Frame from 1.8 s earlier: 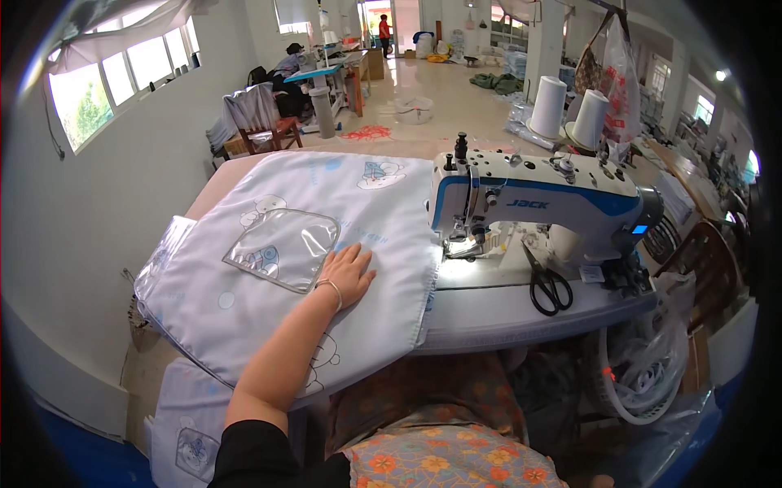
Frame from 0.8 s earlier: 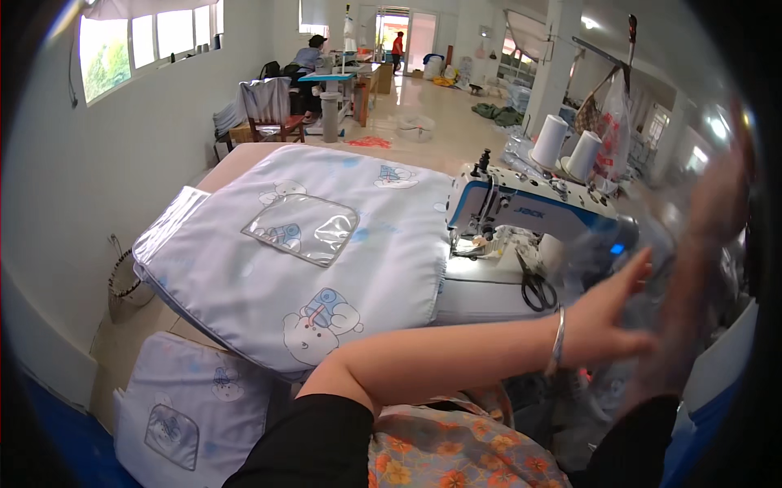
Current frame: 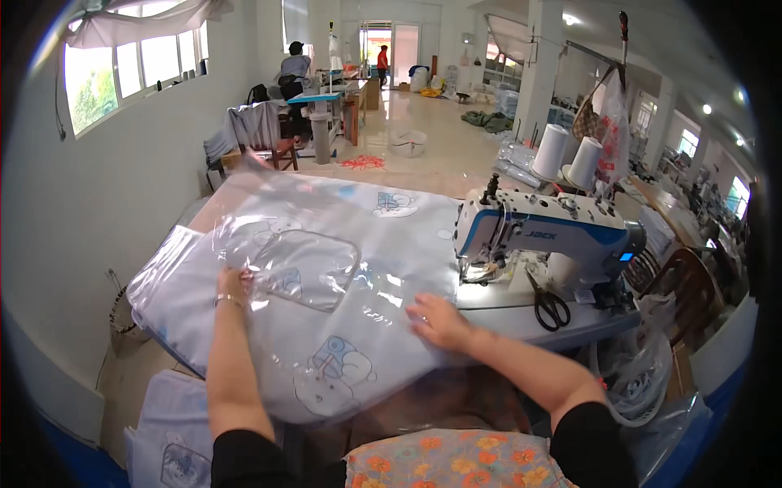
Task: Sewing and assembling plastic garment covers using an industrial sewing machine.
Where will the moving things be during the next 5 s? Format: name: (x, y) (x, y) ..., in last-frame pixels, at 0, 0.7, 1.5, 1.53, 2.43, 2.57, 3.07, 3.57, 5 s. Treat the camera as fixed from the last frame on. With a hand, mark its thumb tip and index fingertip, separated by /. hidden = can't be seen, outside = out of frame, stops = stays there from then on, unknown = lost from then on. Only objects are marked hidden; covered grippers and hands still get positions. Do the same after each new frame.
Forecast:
white cartoon-print fabric panel with pocket: (324, 281) (329, 323) (327, 320) (327, 320) (333, 292) (328, 293) (329, 286) (311, 337) (326, 371)
clear plastic sheet: (324, 287) (337, 326) (337, 313) (339, 312) (349, 273) (346, 272) (348, 264) (332, 319) (351, 363)
left hand: (241, 271)/(237, 254) (266, 330)/(246, 288) (301, 298)/(299, 292) (300, 289)/(298, 285) (401, 204)/(389, 199) (395, 203)/(382, 199) (398, 209)/(390, 204) (392, 235)/(389, 239) (438, 277)/(434, 276)
right hand: (410, 328)/(406, 307) (432, 319)/(427, 297) (431, 310)/(422, 281) (431, 310)/(421, 283) (444, 355)/(423, 357) (445, 360)/(425, 365) (452, 381)/(432, 389) (440, 291)/(436, 275) (461, 334)/(456, 327)

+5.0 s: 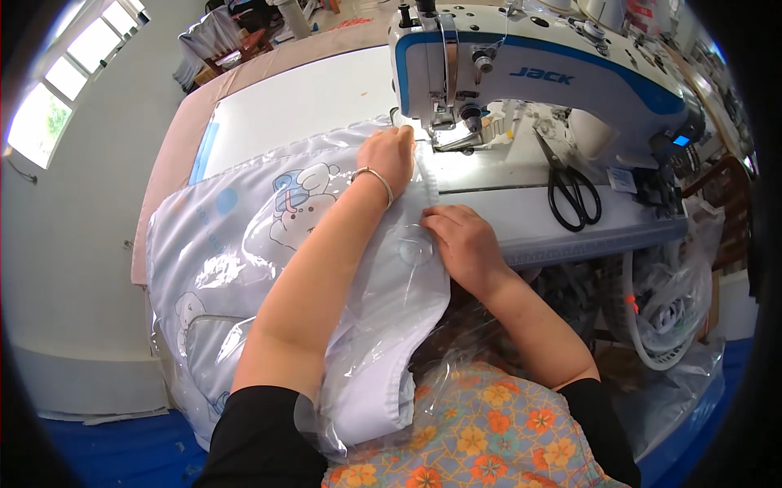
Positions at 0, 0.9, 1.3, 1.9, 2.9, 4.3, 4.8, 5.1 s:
white cartoon-print fabric panel with pocket: (281, 293) (285, 301) (292, 298) (298, 287) (313, 239) (305, 242) (306, 238) (299, 230)
clear plastic sheet: (281, 293) (286, 302) (294, 298) (300, 288) (315, 237) (306, 247) (309, 244) (309, 236)
left hand: (409, 146)/(404, 145) (434, 185)/(430, 162) (437, 175)/(434, 160) (427, 190)/(430, 164) (449, 211)/(442, 199) (445, 206)/(445, 184) (432, 208)/(436, 176) (417, 210)/(425, 173)
right hand: (437, 229)/(428, 221) (455, 261)/(437, 250) (463, 245)/(443, 238) (459, 298)/(448, 290) (452, 262)/(436, 242) (462, 266)/(443, 252) (443, 290)/(427, 267) (420, 295)/(405, 269)

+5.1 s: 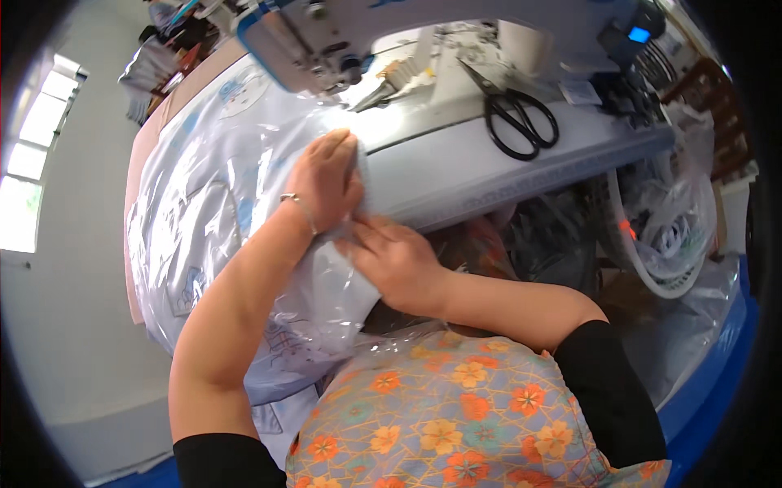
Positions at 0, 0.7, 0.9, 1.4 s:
white cartoon-print fabric panel with pocket: (244, 226) (264, 189) (258, 196) (256, 190)
clear plastic sheet: (244, 229) (264, 189) (258, 196) (256, 190)
left hand: (350, 175)/(350, 136) (336, 200)/(343, 164) (333, 184)/(341, 170) (338, 182)/(342, 178)
right hand: (364, 262)/(340, 238) (640, 193)/(644, 193) (624, 182)/(628, 185) (651, 205)/(648, 204)

